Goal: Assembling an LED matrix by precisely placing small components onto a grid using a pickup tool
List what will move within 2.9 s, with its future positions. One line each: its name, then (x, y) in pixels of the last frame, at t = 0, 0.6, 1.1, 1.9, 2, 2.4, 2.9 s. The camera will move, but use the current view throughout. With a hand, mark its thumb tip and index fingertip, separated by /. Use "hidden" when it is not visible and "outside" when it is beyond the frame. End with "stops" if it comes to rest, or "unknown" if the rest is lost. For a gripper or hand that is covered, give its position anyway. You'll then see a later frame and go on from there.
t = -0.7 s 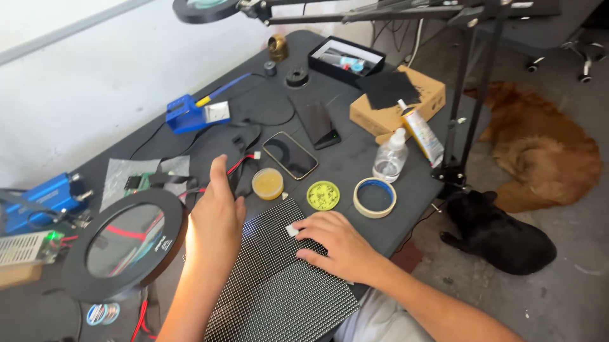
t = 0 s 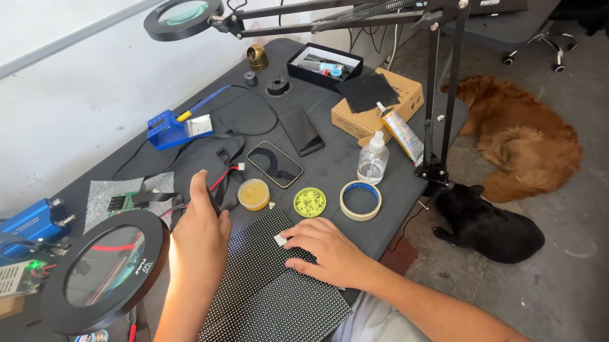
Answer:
left hand: (223, 217)/(204, 176) (224, 218)/(205, 176) (226, 218)/(206, 175) (227, 217)/(209, 175) (228, 217)/(209, 175) (228, 218)/(209, 175) (236, 220)/(213, 176)

